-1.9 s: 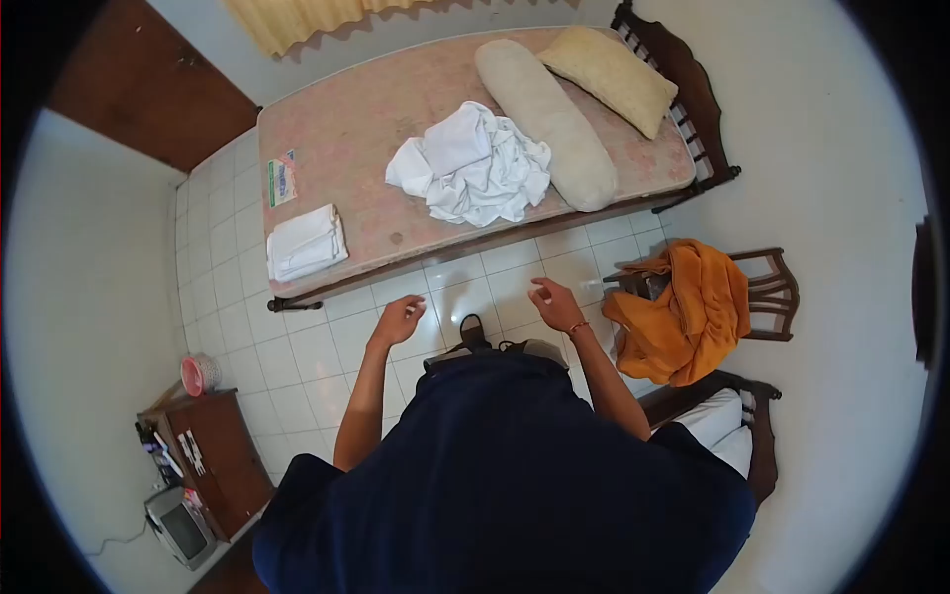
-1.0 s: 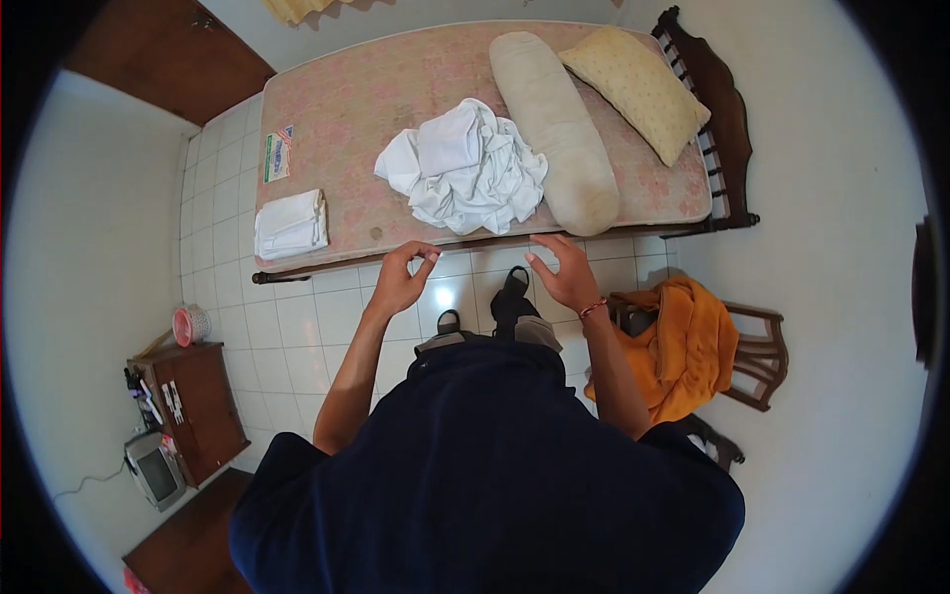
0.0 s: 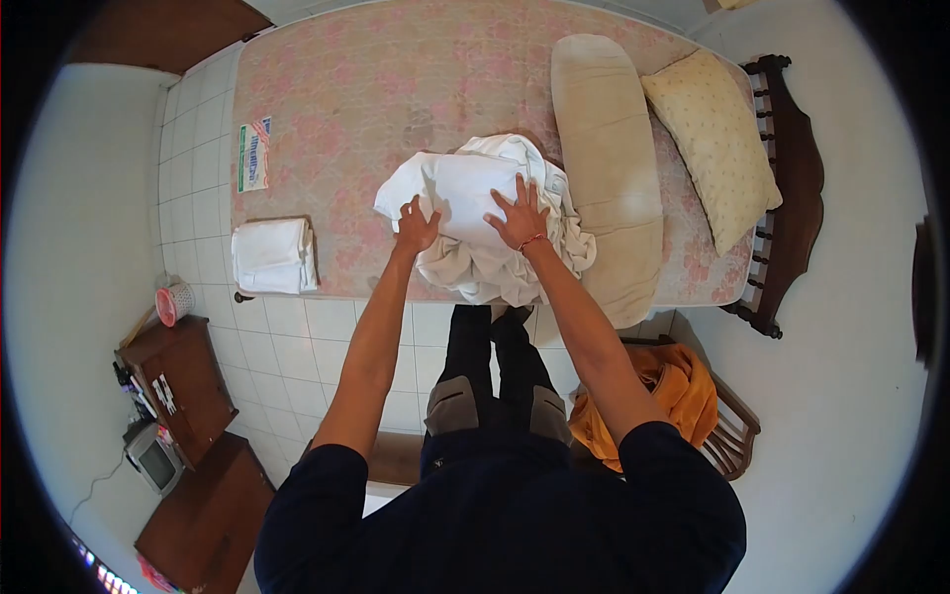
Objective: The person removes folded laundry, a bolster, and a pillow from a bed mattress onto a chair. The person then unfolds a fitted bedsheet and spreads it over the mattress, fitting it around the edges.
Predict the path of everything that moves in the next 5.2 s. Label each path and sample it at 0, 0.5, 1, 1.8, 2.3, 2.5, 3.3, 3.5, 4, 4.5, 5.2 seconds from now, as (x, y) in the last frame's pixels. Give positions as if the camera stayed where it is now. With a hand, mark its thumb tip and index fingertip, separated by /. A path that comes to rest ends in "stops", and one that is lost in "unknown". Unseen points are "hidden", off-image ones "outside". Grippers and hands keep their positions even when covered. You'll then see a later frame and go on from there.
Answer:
crumpled white laundry bundle: (481, 211) (488, 215) (499, 217) (558, 278) (675, 423) (684, 442) (665, 429) stops
left hand: (442, 212)/(416, 194) (452, 199)/(392, 185) (488, 198)/(473, 183) (573, 299)/(567, 264) (703, 450)/(716, 428) (712, 469)/(724, 449) (684, 457)/(700, 447) (678, 451)/(697, 438) (681, 445)/(695, 425) (572, 417)/(575, 395) (597, 306)/(606, 279)
right hand: (485, 223)/(494, 189) (511, 229)/(534, 187) (517, 216)/(559, 218) (596, 313)/(626, 295) (691, 467)/(701, 464) (699, 485)/(702, 486) (686, 471)/(700, 471) (689, 471)/(704, 469) (704, 452)/(721, 440) (680, 403)/(703, 384) (627, 268)/(683, 237)

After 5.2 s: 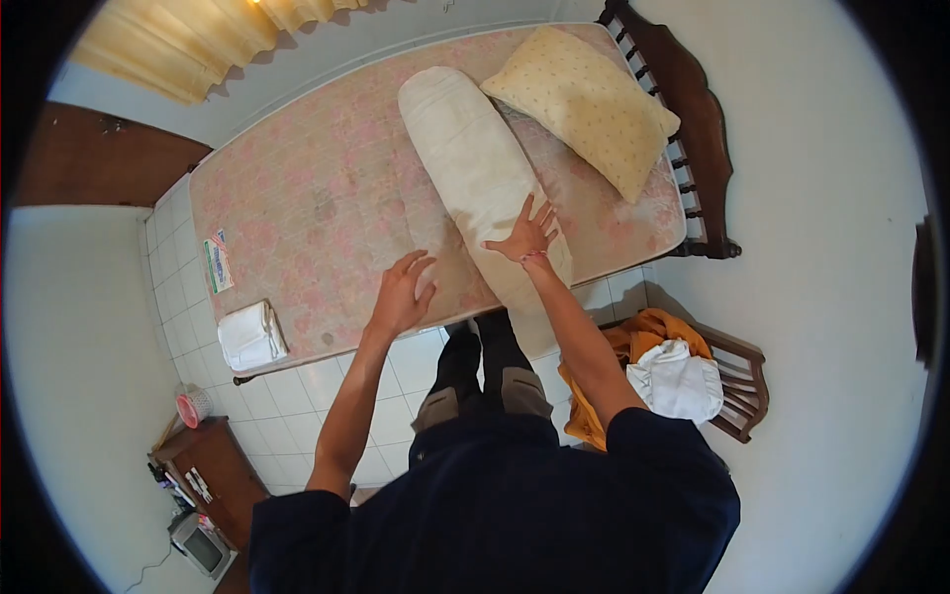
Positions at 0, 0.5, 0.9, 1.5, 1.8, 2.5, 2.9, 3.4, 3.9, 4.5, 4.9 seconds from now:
long cream bolster: (482, 186) (480, 177) (490, 185) (447, 216) (436, 226) (436, 226) (436, 226) (451, 227) (451, 239) stops
yellow patterned pillow: (585, 108) (585, 108) (585, 108) (585, 108) (585, 108) (585, 108) (585, 108) (585, 108) (585, 108) (476, 62) (421, 132)
left hand: (433, 286)/(433, 261) (443, 167)/(457, 141) (448, 162)/(457, 152) (388, 252)/(387, 252) (419, 270)/(405, 230) (395, 249)/(378, 225) (362, 265)/(350, 244) (371, 282)/(345, 279) (390, 217)/(371, 202) (402, 102)/(377, 93) (382, 189)/(356, 182)
right hand: (485, 248)/(533, 197) (504, 233)/(516, 209) (530, 238)/(523, 226) (501, 210)/(493, 200) (466, 244)/(451, 205) (476, 220)/(477, 192) (535, 210)/(538, 185) (563, 204)/(582, 193) (597, 145)/(615, 117) (538, 86)/(534, 72) (452, 146)/(449, 128)

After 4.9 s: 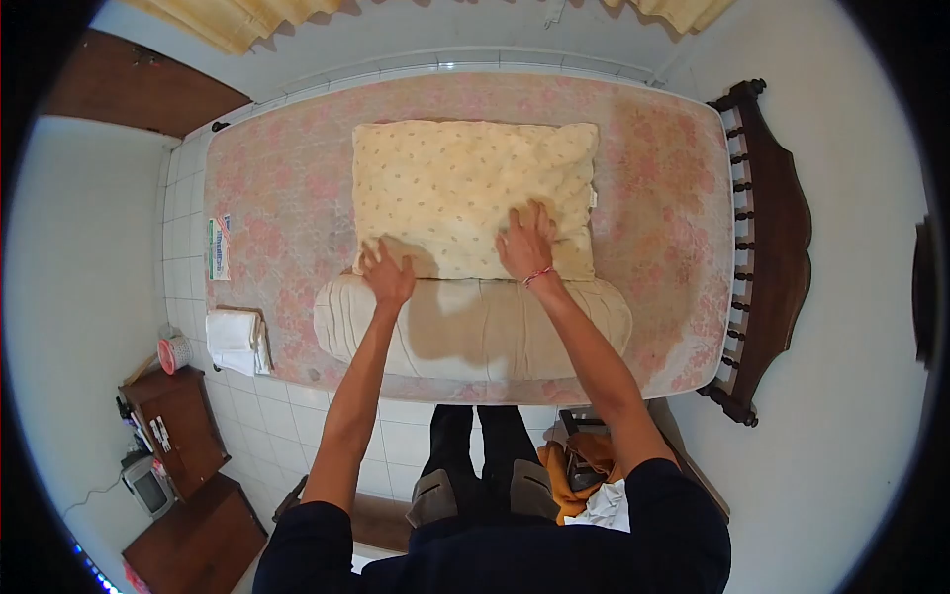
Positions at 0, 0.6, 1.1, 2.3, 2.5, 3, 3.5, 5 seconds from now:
yellow patterned pillow: (475, 199) (473, 197) (473, 197) (471, 198) (475, 202) (555, 438) (623, 582) (651, 527)
left hand: (408, 258)/(380, 238) (386, 222)/(360, 200) (381, 220)/(361, 204) (382, 238)/(384, 227) (344, 217)/(348, 207) (406, 370)/(417, 356) (650, 563)/(659, 563) (584, 521)/(607, 506)
right hand: (507, 242)/(511, 214) (556, 198)/(577, 171) (588, 231)/(608, 217) (569, 227)/(570, 218) (594, 223)/(592, 211) (629, 524)/(637, 517) outside (632, 535)/(659, 531)

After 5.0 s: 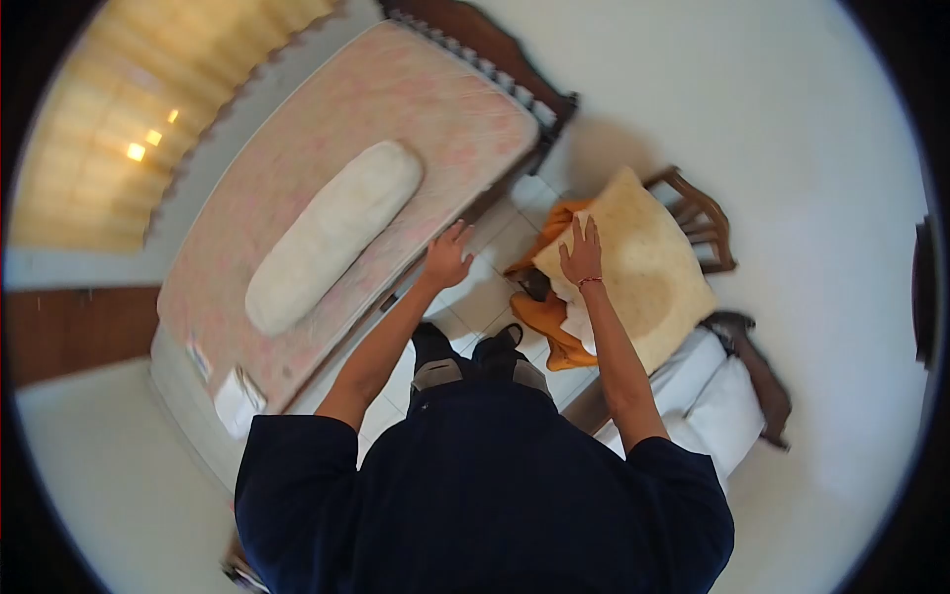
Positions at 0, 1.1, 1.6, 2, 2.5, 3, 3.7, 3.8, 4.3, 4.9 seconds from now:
long cream bolster: (332, 235) (332, 235) (328, 245) (324, 233) (560, 206) (685, 242) (666, 232) stops
left hand: (472, 256)/(470, 227) (305, 294)/(279, 261) (302, 294)/(293, 271) (271, 291)/(268, 267) (441, 187)/(476, 162) (650, 208)/(662, 193) (504, 327)/(504, 291) (458, 349)/(448, 318) (346, 460)/(327, 448) (290, 513)/(281, 508)
right hand: (560, 243)/(577, 216) (365, 236)/(330, 206) (356, 215)/(341, 211) (352, 207)/(342, 203) (637, 273)/(641, 251) (711, 302)/(725, 278) (630, 311)/(645, 286) (599, 311)/(610, 284) (395, 367)/(377, 346) (270, 452)/(255, 442)

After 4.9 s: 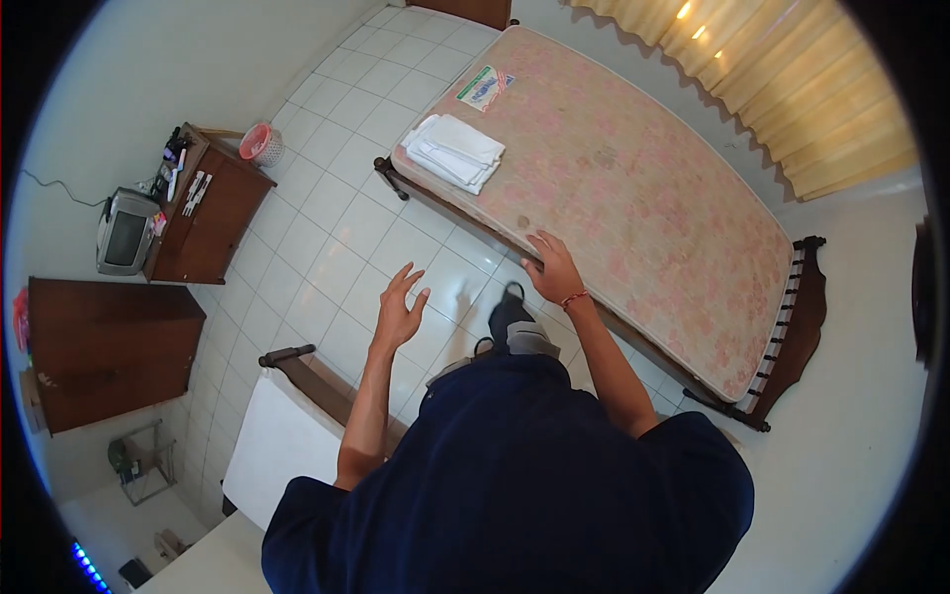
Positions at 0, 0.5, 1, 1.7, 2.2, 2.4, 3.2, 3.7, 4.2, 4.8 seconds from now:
folded white linens: (454, 151) (454, 151) (454, 151) (460, 145) (462, 127) (469, 132) (583, 443) (645, 492) (723, 574) (703, 541)
left hand: (427, 292)/(423, 272) (417, 184)/(416, 169) (429, 159)/(448, 123) (440, 143)/(455, 132) (444, 118)/(460, 109) (456, 124)/(478, 118) (591, 418)/(608, 437) (670, 475)/(671, 484) (739, 556)/(738, 572) (693, 529)/(707, 536)
right hand: (527, 262)/(531, 237) (476, 177)/(481, 153) (457, 170)/(476, 134) (468, 161)/(472, 143) (479, 138)/(485, 125) (494, 159)/(500, 145) (574, 475)/(578, 470) (629, 515)/(643, 508) (704, 591)/(722, 590) (675, 550)/(686, 556)

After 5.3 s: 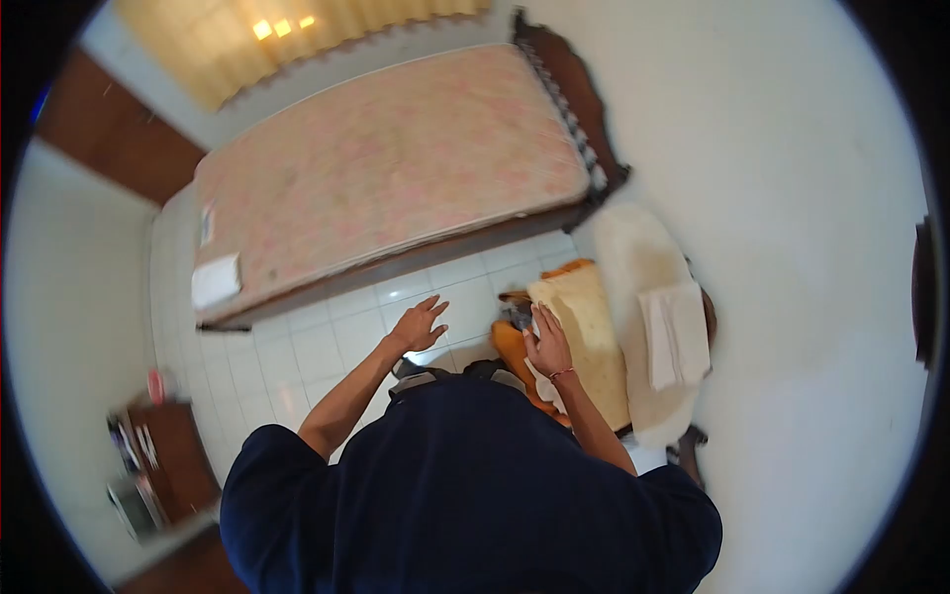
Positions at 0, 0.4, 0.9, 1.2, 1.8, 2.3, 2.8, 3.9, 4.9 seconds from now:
white fitted bedsheet: (217, 281) (217, 281) (217, 281) (217, 281) (204, 281) (228, 283) (233, 284) (162, 182) (175, 186)
left hand: (445, 328)/(447, 302) (296, 365)/(288, 350) (224, 378)/(217, 371) (188, 348)/(184, 343) (183, 307)/(184, 305) (196, 293)/(194, 289) (201, 294)/(203, 292) (101, 184)/(105, 181) (110, 203)/(110, 198)
right hand: (530, 331)/(538, 306) (337, 298)/(328, 279) (227, 324)/(218, 316) (197, 305)/(189, 298) (190, 290)/(186, 282) (187, 290)/(186, 277) (195, 290)/(196, 277) (134, 220)/(145, 203) (171, 110)/(181, 113)

